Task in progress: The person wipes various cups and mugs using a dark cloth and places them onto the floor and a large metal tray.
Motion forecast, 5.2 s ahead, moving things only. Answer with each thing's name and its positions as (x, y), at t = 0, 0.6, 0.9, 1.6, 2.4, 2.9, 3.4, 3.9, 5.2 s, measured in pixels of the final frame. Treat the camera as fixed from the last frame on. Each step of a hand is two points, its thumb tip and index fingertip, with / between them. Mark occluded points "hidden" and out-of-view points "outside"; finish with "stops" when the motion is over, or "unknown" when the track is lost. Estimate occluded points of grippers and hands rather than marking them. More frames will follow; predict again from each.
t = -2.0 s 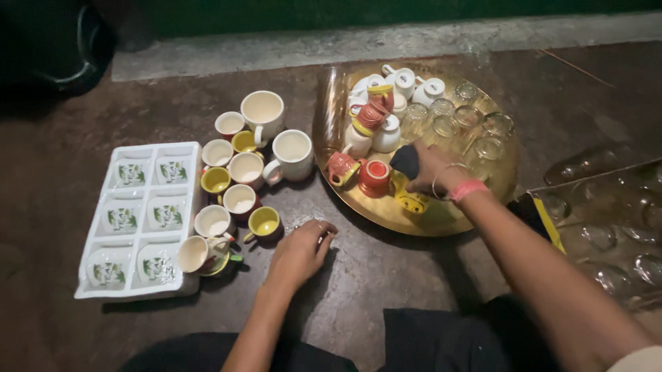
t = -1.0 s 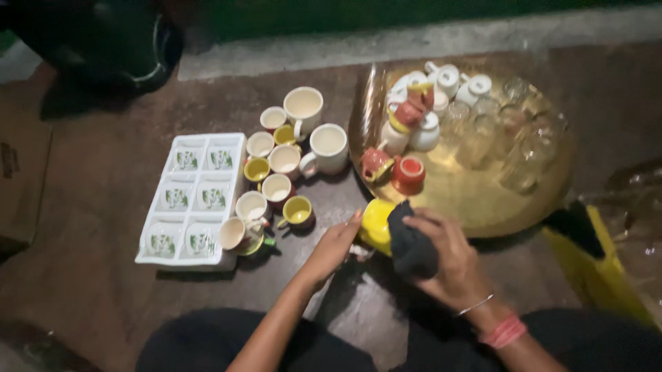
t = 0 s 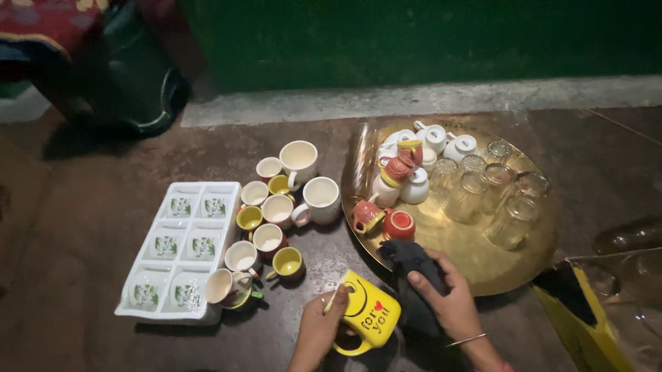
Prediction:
yellow smiley-face mug: (367, 311) (351, 329) (361, 334) (330, 287) (331, 298) (340, 315) (356, 308) (331, 290) (329, 297)
dark cloth: (416, 282) (358, 311) (377, 299) (404, 303) (336, 297) (352, 292) (392, 299) (329, 300) (354, 297)
left hand: (341, 289)/(356, 300) (326, 276)/(354, 309) (354, 286)/(358, 322) (298, 260)/(315, 276) (314, 266)/(334, 280) (327, 273)/(339, 296) (334, 274)/(346, 296) (302, 267)/(319, 274) (314, 274)/(331, 280)
right hand: (413, 277)/(418, 255) (359, 343)/(351, 281) (362, 310)/(370, 273) (398, 269)/(394, 259) (339, 331)/(329, 290) (353, 321)/(342, 274) (382, 277)/(369, 270) (353, 339)/(330, 289) (364, 335)/(354, 276)

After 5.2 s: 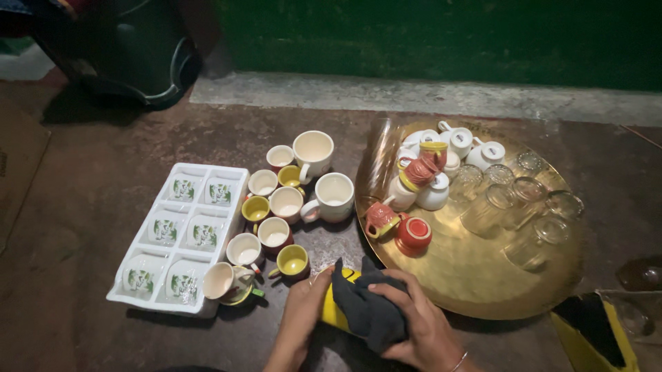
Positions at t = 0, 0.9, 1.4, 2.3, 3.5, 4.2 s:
yellow smiley-face mug: (339, 300) (356, 289) (371, 335) hidden (346, 302) (378, 326)
dark cloth: (370, 306) (367, 330) (398, 317) (379, 317) (383, 313) (415, 302)
left hand: (326, 273)/(343, 281) (352, 281)/(360, 301) (356, 284)/(360, 317) (360, 289)/(357, 320) (316, 265)/(332, 277) (380, 313)/(382, 316)
right hand: (377, 348)/(374, 285) (377, 331)/(363, 309) (398, 290)/(386, 275) (368, 333)/(378, 272) (387, 288)/(392, 276) (408, 306)/(403, 263)

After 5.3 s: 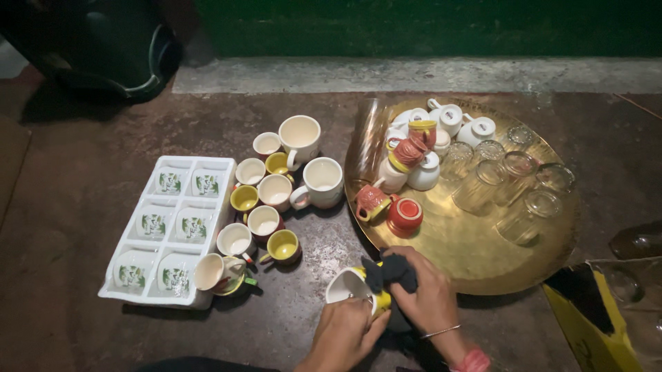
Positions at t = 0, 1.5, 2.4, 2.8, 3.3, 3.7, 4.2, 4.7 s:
yellow smiley-face mug: (358, 291) (362, 273) (354, 271) (358, 275) (364, 289) (385, 297) (344, 263) (359, 281)
dark cloth: (393, 281) (409, 269) (402, 261) (393, 285) (392, 297) (428, 287) (401, 279) (406, 275)
left hand: (386, 318)/(375, 317) (373, 289)/(373, 271) (354, 306)/(359, 290) (349, 311)/(357, 298) (371, 330)/(374, 328) (369, 336)/(393, 312) (369, 285)/(365, 271) (365, 279)/(366, 273)
right hand: (392, 281)/(392, 253) (403, 262)/(398, 241) (399, 273)/(408, 239) (399, 303)/(394, 265) (372, 317)/(392, 280) (436, 234)/(415, 240) (399, 270)/(393, 254) (398, 268)/(401, 245)

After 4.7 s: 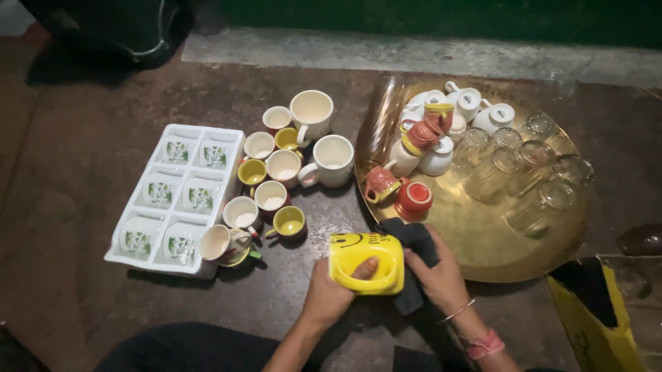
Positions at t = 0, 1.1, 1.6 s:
yellow smiley-face mug: (366, 262) (344, 257) (333, 253)
dark cloth: (413, 258) (403, 264) (390, 260)
left hand: (373, 260)/(373, 255) (343, 243)/(349, 246) (323, 240)/(331, 237)
right hand: (405, 251)/(409, 228) (404, 276)/(397, 247) (396, 277)/(389, 248)

